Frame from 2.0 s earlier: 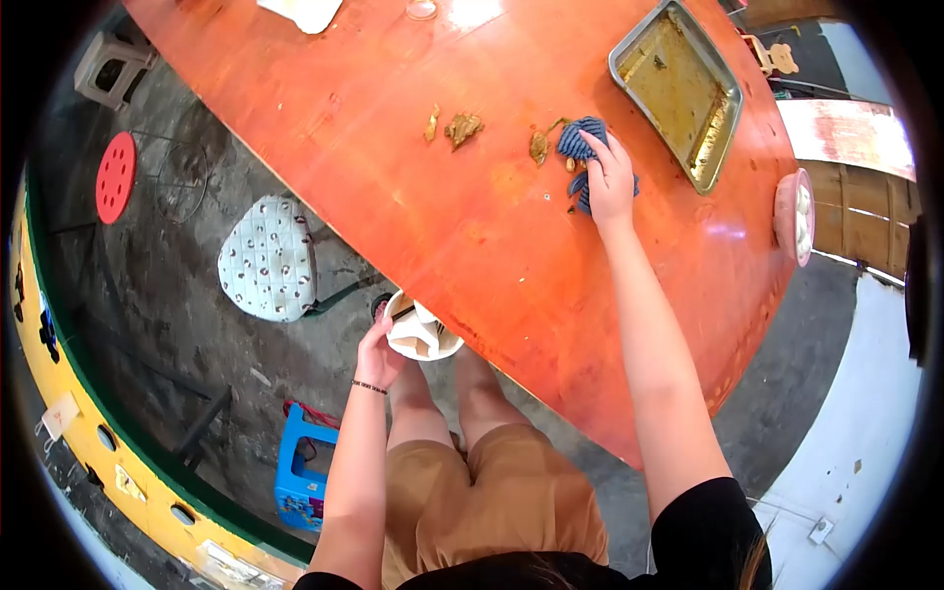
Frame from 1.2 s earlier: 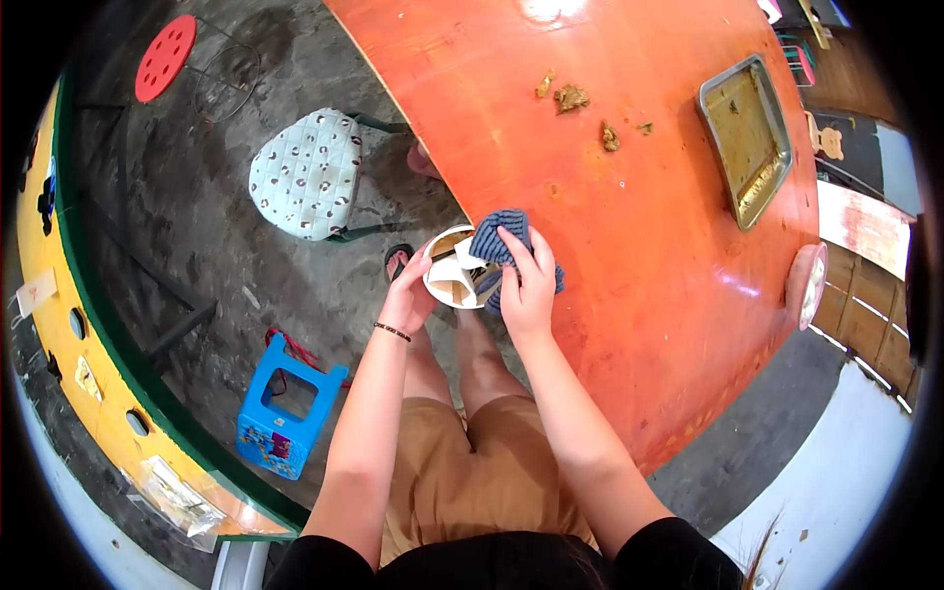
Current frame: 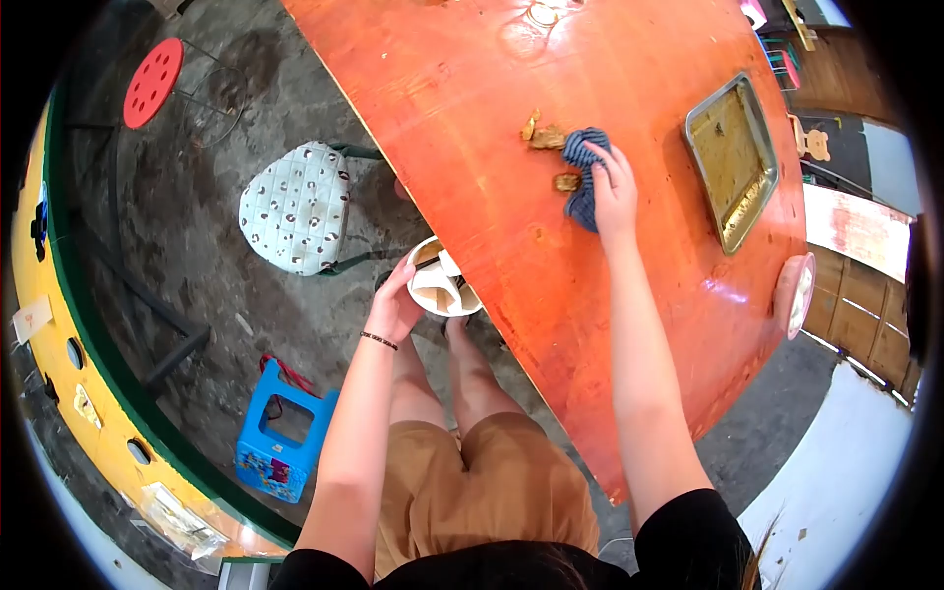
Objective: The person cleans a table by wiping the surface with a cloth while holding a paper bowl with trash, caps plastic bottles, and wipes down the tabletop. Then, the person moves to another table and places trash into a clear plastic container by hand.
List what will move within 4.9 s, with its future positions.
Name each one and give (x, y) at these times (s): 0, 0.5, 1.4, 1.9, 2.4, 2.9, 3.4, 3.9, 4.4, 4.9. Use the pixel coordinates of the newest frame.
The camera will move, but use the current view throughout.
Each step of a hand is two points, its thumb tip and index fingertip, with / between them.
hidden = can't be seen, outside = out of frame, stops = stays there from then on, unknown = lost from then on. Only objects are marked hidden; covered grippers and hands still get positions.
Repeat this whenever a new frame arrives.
blue striped cloth: (587, 174) (492, 257) (532, 127) (457, 220) (465, 226) (408, 251) (652, 319) (690, 301) (674, 215) (700, 213)
red and white paper bowl of trash: (444, 276) (436, 272) (424, 255) (417, 249) (411, 253) (381, 261) (374, 306) (506, 329) (613, 304) (597, 243)
large brown food scrap: (547, 139) (500, 157) (495, 153) (425, 239) hidden hidden hidden hidden hidden hidden
thin yellowish food scrap: (529, 125) (529, 125) (510, 141) hidden hidden hidden hidden hidden hidden hidden
left hand: (410, 265)/(429, 248) (400, 264)/(419, 246) (382, 245)/(408, 235) (378, 240)/(401, 225) (369, 248)/(384, 229) (343, 264)/(373, 249) (328, 306)/(358, 285) (472, 326)/(483, 285) (617, 271)/(595, 256) unknown
right hand: (596, 165)/(588, 148) (492, 259)/(482, 234) (530, 111)/(521, 95) (451, 221)/(439, 200) (467, 232)/(459, 206) (410, 262)/(398, 240) (663, 317)/(670, 301) (695, 295)/(712, 294) (685, 208)/(702, 204) (708, 203)/(720, 202)

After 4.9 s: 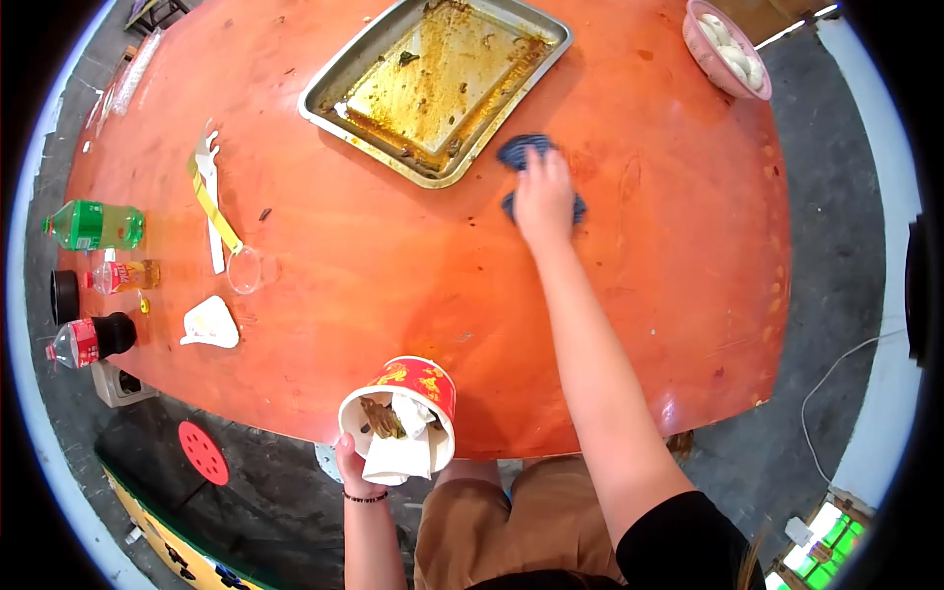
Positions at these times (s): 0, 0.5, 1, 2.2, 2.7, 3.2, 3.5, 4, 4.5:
blue striped cloth: (537, 177) (602, 218) (510, 325) (524, 327) (451, 350) stops
red and white paper bowl of trash: (433, 420) (375, 405) (387, 397) (376, 488) (361, 523) (371, 543) (372, 542) (367, 538) (378, 544)
clear plastic cup: (251, 270) (251, 270) (251, 270) (251, 270) (251, 270) (204, 304) (209, 315) (211, 323) (269, 507)
right hand: (523, 173)/(534, 150) (595, 210)/(604, 188) (503, 335)/(496, 306) (510, 342)/(511, 314) (254, 293)/(227, 231) (216, 333)/(193, 287) (222, 346)/(196, 302) (226, 342)/(194, 313) (228, 337)/(200, 313)

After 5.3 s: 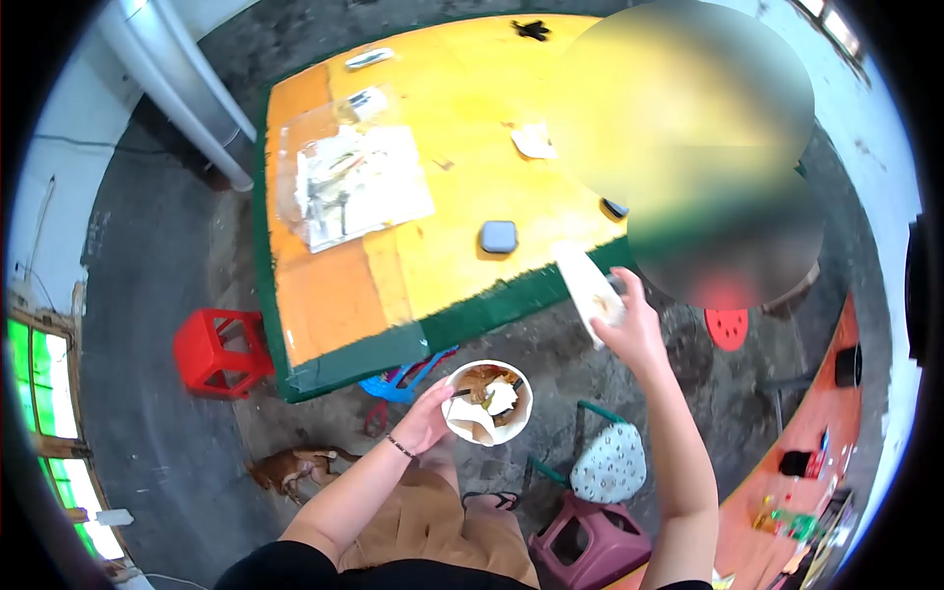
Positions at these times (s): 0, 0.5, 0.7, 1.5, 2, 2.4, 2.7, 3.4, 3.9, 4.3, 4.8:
blue striped cloth: outside outside outside outside outside (681, 588) (685, 584) outside outside outside (691, 586)
red and white paper bowl of trash: (487, 403) (362, 341) (397, 336) (762, 421) (806, 450) (820, 418) (828, 406) (827, 427) (824, 461) (804, 526) (801, 510)
clear plastic cup: (612, 296) (341, 112) hidden hidden hidden hidden hidden hidden hidden hidden hidden
white paper plate: (590, 294) (336, 121) (351, 117) hidden hidden hidden hidden hidden hidden hidden hidden
left hand: (451, 387)/(471, 375) (321, 332)/(350, 325) (356, 321)/(384, 318) (779, 383)/(766, 405) (824, 422)/(806, 444) (833, 400)/(817, 417) (839, 392)/(824, 407) (840, 415)/(822, 429) (838, 449)/(819, 462) (822, 509)/(801, 521) unknown
right hand: (598, 320)/(619, 273) (335, 118)/(384, 74) (441, 181)/(466, 145) outside outside (755, 557)/(749, 574) (758, 559)/(762, 568) (736, 584)/outside (737, 581)/outside outside outside

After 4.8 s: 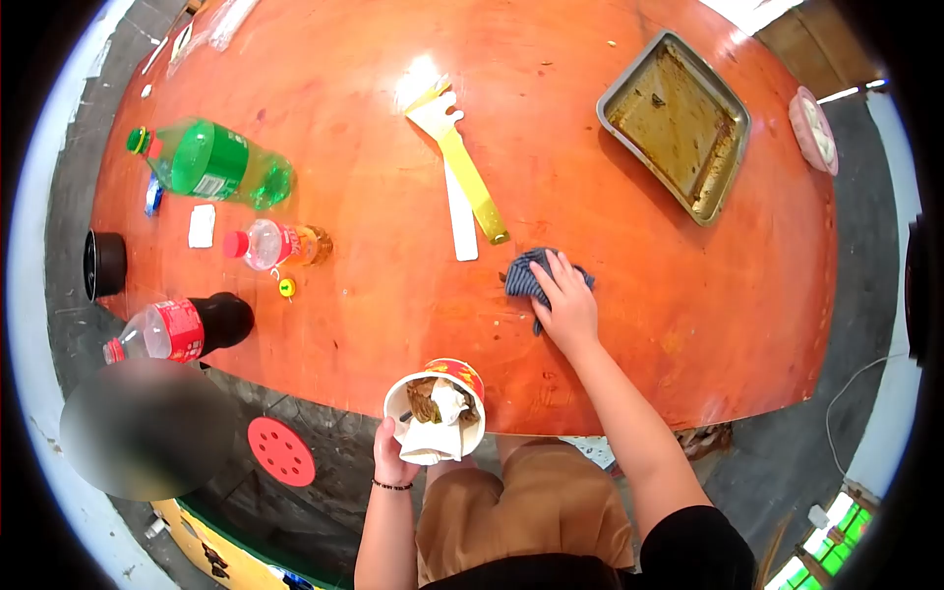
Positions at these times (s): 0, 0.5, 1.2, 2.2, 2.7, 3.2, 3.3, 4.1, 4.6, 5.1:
blue striped cloth: (540, 282) (522, 261) (421, 402) (397, 350) (376, 322) (324, 424) (333, 432) (399, 427) (506, 240) (506, 240)
red and white paper bowl of trash: (414, 445) (407, 462) (422, 424) (395, 418) (368, 412) (369, 414) (372, 414) (416, 424) (400, 471) (395, 518)
gold and white paper crown: (460, 165) (460, 165) (460, 165) (460, 165) (460, 165) (460, 165) (460, 165) (460, 165) (460, 165) (438, 154)
right hand: (537, 298)/(536, 264) (527, 265)/(522, 237) (446, 399)/(425, 378) (409, 342)/(399, 319) (401, 315)/(382, 295) (359, 422)/(335, 415) (375, 426)/(349, 419) (432, 421)/(411, 410) (481, 293)/(513, 236) (456, 199)/(471, 175)

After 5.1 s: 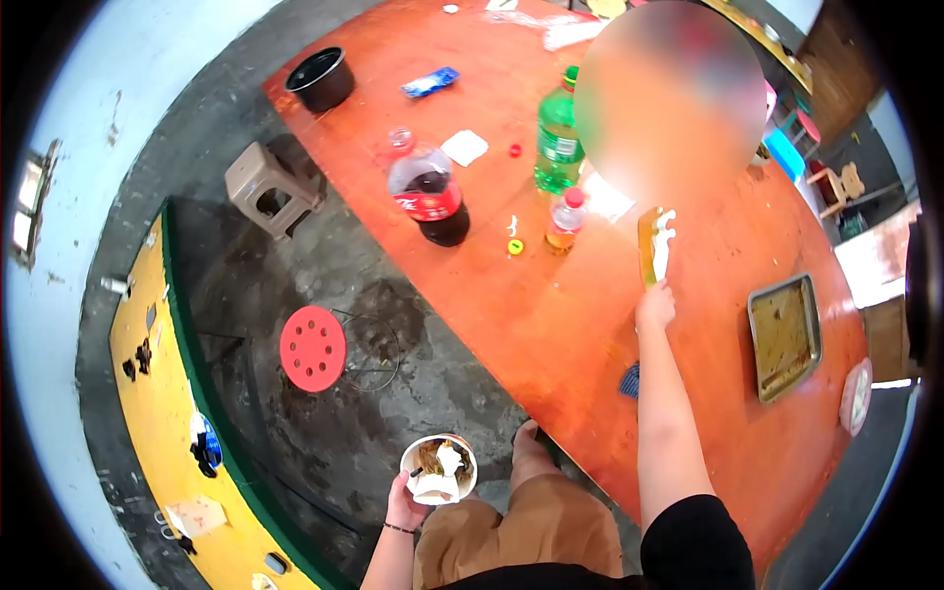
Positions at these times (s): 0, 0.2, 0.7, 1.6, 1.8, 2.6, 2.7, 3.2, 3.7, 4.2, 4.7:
red and white paper bowl of trash: (438, 469) (419, 481) (301, 582) outside outside (210, 508) (221, 460) (261, 254) (336, 137) (358, 130) (353, 41)
gold and white paper crown: (655, 254) (660, 284) (284, 515) outside hidden hidden hidden hidden hidden hidden hidden
yellow bottle cap: (515, 246) (515, 246) (515, 246) (515, 246) (515, 246) (515, 246) (515, 246) (515, 246) (523, 215) (508, 183) (610, 12)
left hand: (403, 470)/(423, 457) (382, 485)/(404, 469) (295, 589)/(297, 569) outside outside (184, 507)/(211, 483) (192, 466)/(227, 441) (223, 273)/(262, 270) (310, 143)/(324, 152) (334, 130)/(346, 139) (394, 11)/(402, 13)
right hand: (647, 289)/(664, 282) (643, 305)/(652, 304) (325, 543)/(304, 519) outside outside (615, 472)/(607, 475) (634, 461)/(630, 458) (529, 289)/(533, 281) (498, 189)/(508, 174) (451, 112)/(474, 105) outside

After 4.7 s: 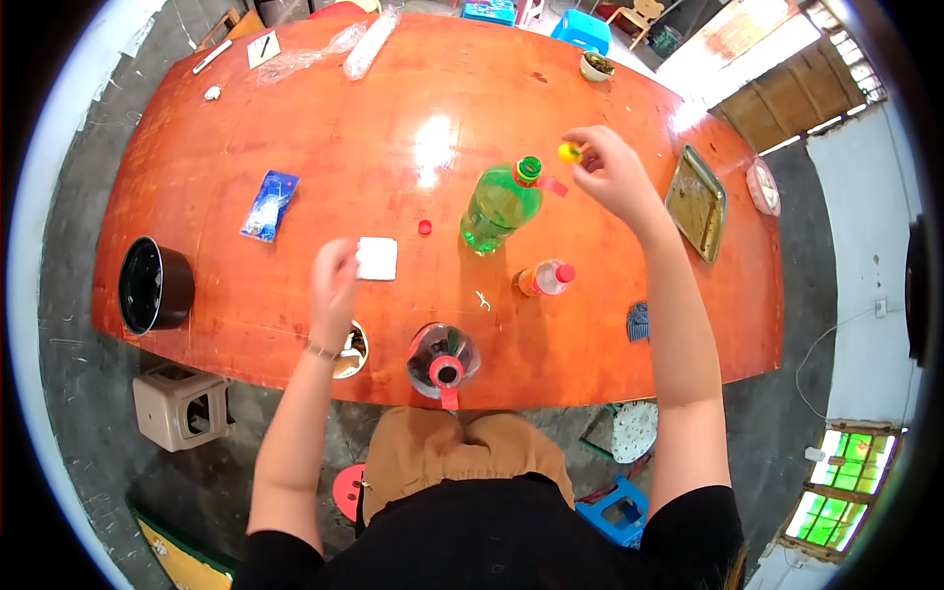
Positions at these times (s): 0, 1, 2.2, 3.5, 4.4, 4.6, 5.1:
yellow bottle cap: (569, 152) (531, 163) stops
left hand: (355, 260)/(355, 248) (532, 197)/(523, 167) (534, 197)/(526, 162) stops
right hand: (571, 165)/(571, 143) (542, 173)/(530, 156) (540, 176)/(550, 163) (532, 162)/(551, 154) (536, 175)/(544, 161) (535, 173)/(541, 160) (522, 169)/(542, 166)

